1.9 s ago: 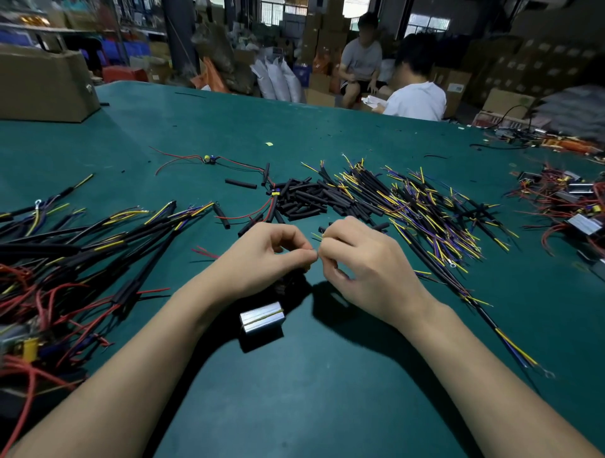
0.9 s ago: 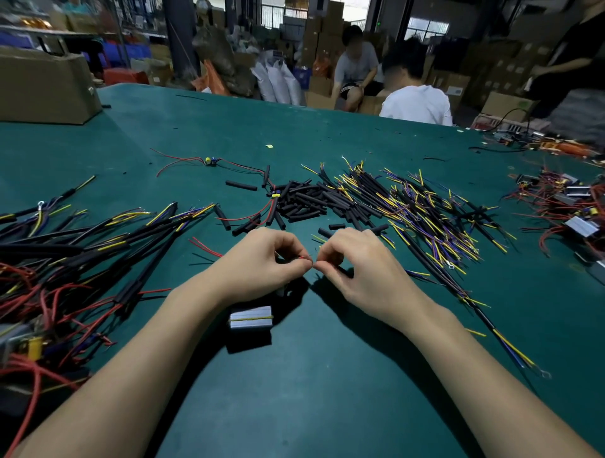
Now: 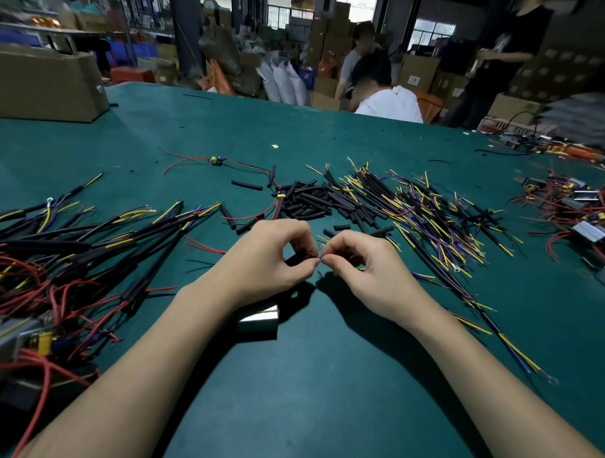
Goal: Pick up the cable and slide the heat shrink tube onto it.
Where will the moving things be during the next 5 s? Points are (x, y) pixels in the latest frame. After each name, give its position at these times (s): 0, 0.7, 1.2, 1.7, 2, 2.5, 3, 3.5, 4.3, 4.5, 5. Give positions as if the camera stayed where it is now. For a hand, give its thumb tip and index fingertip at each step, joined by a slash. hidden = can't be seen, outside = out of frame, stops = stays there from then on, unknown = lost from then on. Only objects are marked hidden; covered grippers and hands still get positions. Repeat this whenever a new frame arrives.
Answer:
wire harness with silver and black modules: (258, 314) (253, 315) (249, 318) (250, 315) (252, 314) (250, 316) (251, 317) (245, 326) (252, 319) (251, 320) (248, 323)
left hand: (314, 259)/(312, 257) (322, 256)/(315, 255) (302, 251)/(304, 257) (312, 244)/(311, 251) (317, 247)/(316, 251) (317, 244)/(315, 257) (313, 243)/(310, 259) (314, 246)/(307, 261) (314, 250)/(316, 260) (316, 248)/(314, 258) (314, 271)/(313, 266)
right hand: (322, 255)/(323, 260) (324, 255)/(322, 237) (322, 254)/(321, 260) (321, 250)/(319, 254) (324, 248)/(321, 251) (320, 250)/(316, 239) (326, 251)/(317, 243) (325, 250)/(322, 252) (321, 256)/(320, 254) (320, 257)/(321, 255) (321, 257)/(320, 259)

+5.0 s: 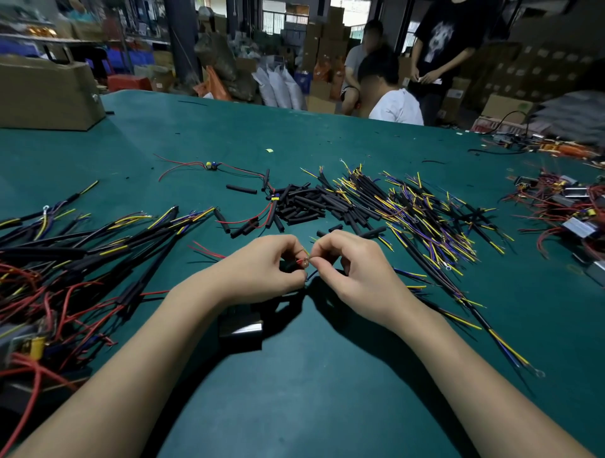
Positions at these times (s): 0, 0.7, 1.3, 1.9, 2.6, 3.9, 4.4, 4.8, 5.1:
wire harness with silver and black modules: (242, 325) (249, 320) (247, 318) (249, 312) (250, 316) (252, 312) (251, 312) (255, 310) (256, 309)
left hand: (307, 273)/(305, 267) (312, 257)/(310, 261) (309, 241)/(306, 258) (314, 242)/(313, 252) (315, 245)/(311, 250) (314, 250)/(318, 253) (324, 252)/(321, 255) (307, 270)/(308, 262) (316, 263)/(312, 259)
right hand: (312, 258)/(312, 261) (316, 257)/(317, 262) (316, 247)/(313, 251) (313, 251)/(317, 255) (327, 245)/(329, 253) (331, 251)/(330, 246) (334, 255)/(336, 262) (341, 250)/(344, 261) (338, 250)/(341, 260)

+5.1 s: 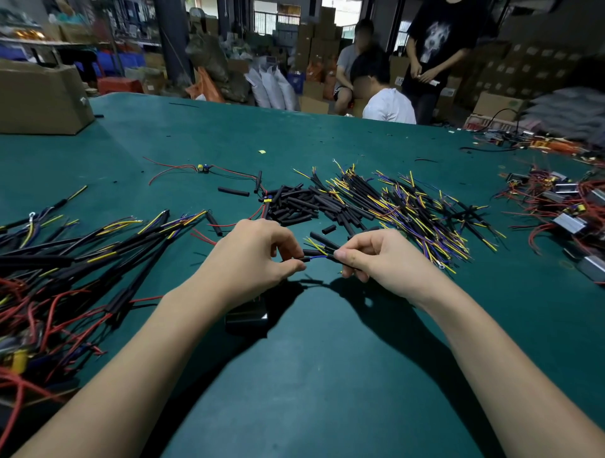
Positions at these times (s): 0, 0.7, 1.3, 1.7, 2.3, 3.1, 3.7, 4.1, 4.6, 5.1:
wire harness with silver and black modules: (248, 314) (287, 280) (272, 269) (29, 273) (89, 343) stops
red and black wires with yellow connectors: (235, 184) (235, 184) (235, 184) (232, 182) (227, 179) (287, 166) (321, 273) (338, 285) (320, 268) (253, 273)
left hand: (308, 265)/(305, 262) (320, 260)/(315, 258) (387, 325)/(364, 317) (373, 302)/(356, 298) (317, 257)/(316, 257) (245, 190)/(262, 201) (312, 226)/(334, 224) (324, 266)/(326, 280) (346, 229)/(339, 214) (330, 260)/(328, 257)
right hand: (331, 251)/(334, 262) (327, 256)/(330, 266) (330, 185)/(323, 176) (154, 164)/(145, 158) (257, 170)/(259, 176) (302, 147)/(302, 157) (325, 230)/(319, 210) (319, 248)/(309, 236) (375, 197)/(367, 202) (336, 245)/(335, 251)

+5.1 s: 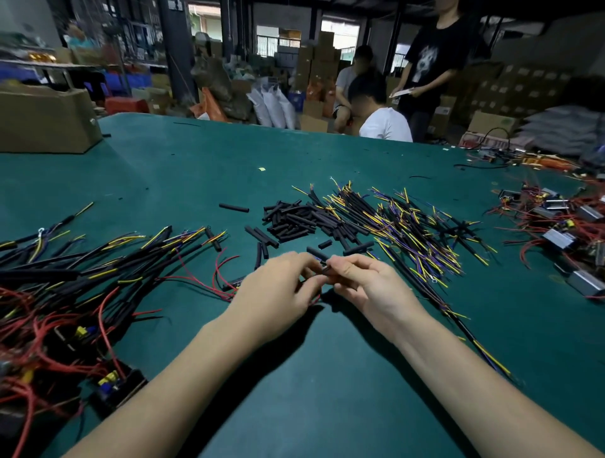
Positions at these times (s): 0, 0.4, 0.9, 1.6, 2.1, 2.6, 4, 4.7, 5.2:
red and black wires with yellow connectors: (251, 286) (245, 288) (248, 287) (244, 288) (243, 288) (243, 288) (254, 287) (297, 291) (242, 288)
black heat shrink tube: (358, 249) (345, 248) (333, 247) (359, 236) (352, 243) (356, 242) (328, 256) (332, 257) (279, 246)
left hand: (325, 274)/(322, 271) (321, 267)/(324, 272) (305, 254)/(317, 255) (313, 262)/(319, 264) (314, 262)/(322, 263) (315, 265)/(323, 263) (328, 284)/(329, 238) (330, 276)/(315, 253) (298, 228)/(301, 249)
right hand: (330, 259)/(329, 265) (336, 254)/(328, 258) (317, 250)/(322, 253) (365, 228)/(367, 232) (352, 235)/(360, 241) (356, 231)/(369, 242) (315, 260)/(325, 261) (321, 260)/(330, 262) (373, 231)/(366, 230)

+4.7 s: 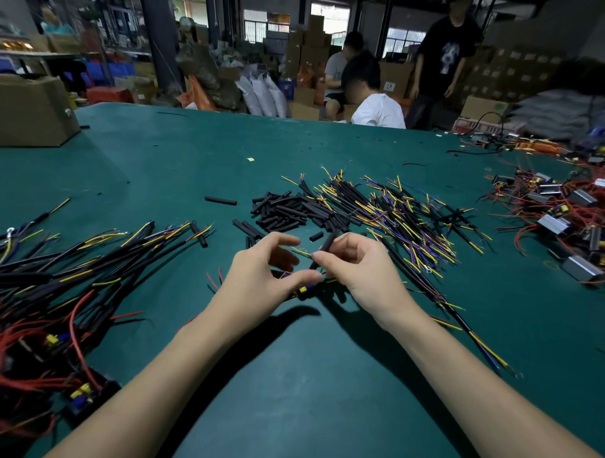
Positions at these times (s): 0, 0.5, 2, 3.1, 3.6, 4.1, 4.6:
red and black wires with yellow connectors: (288, 286) (229, 286) (221, 283) (228, 283) (227, 282) (230, 283) (236, 284)
black heat shrink tube: (323, 250) (267, 241) (267, 243) (281, 254) (278, 253) (279, 248) (279, 245)
black heat shrink tube: hidden (351, 240) (378, 220) (369, 226) (369, 227) (338, 242) (323, 259)
left hand: (322, 271)/(305, 247) (286, 221)/(291, 243) (295, 244)/(268, 249) (306, 255)/(281, 260) (305, 254)/(279, 258) (316, 258)/(294, 250) (325, 256)/(292, 253)
right hand: (312, 254)/(321, 256) (366, 221)/(359, 221) (368, 213)/(356, 208) (356, 220)/(356, 222) (359, 225)/(352, 223) (329, 244)/(320, 243) (310, 274)/(312, 289)

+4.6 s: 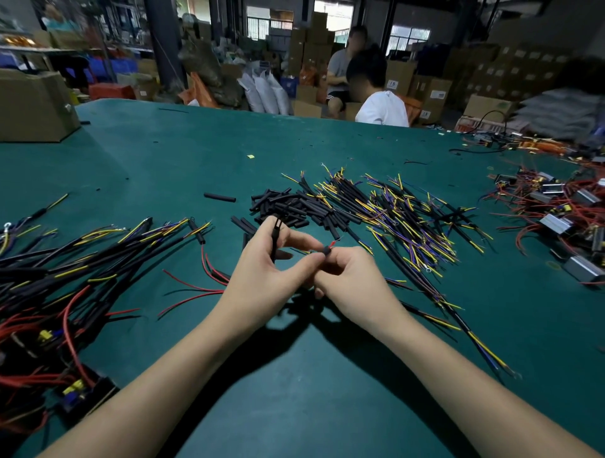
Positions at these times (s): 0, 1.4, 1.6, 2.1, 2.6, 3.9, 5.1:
red and black wires with yellow connectors: (232, 281) (217, 281) (206, 293) (213, 291) (213, 290) (204, 288) (202, 292)
black heat shrink tube: (275, 243) (284, 257) (280, 245) (288, 258) (279, 265) (268, 256) (273, 247)
black heat shrink tube: (320, 257) hidden hidden hidden hidden (257, 239) (275, 238)
black sleeved cable with yellow and purple wires: hidden hidden hidden (419, 227) (415, 227) (346, 255) (341, 260)
left hand: (321, 254)/(288, 250) (292, 253)/(304, 246) (293, 243)/(284, 253) (307, 250)/(302, 260) (308, 254)/(304, 274) (265, 216)/(274, 244) (313, 244)/(305, 248)
right hand: (307, 272)/(308, 287) (389, 196)/(404, 202) (406, 218)/(406, 220) (423, 216)/(414, 218) (414, 218)/(406, 221) (335, 235)/(333, 238) (300, 251)/(303, 254)

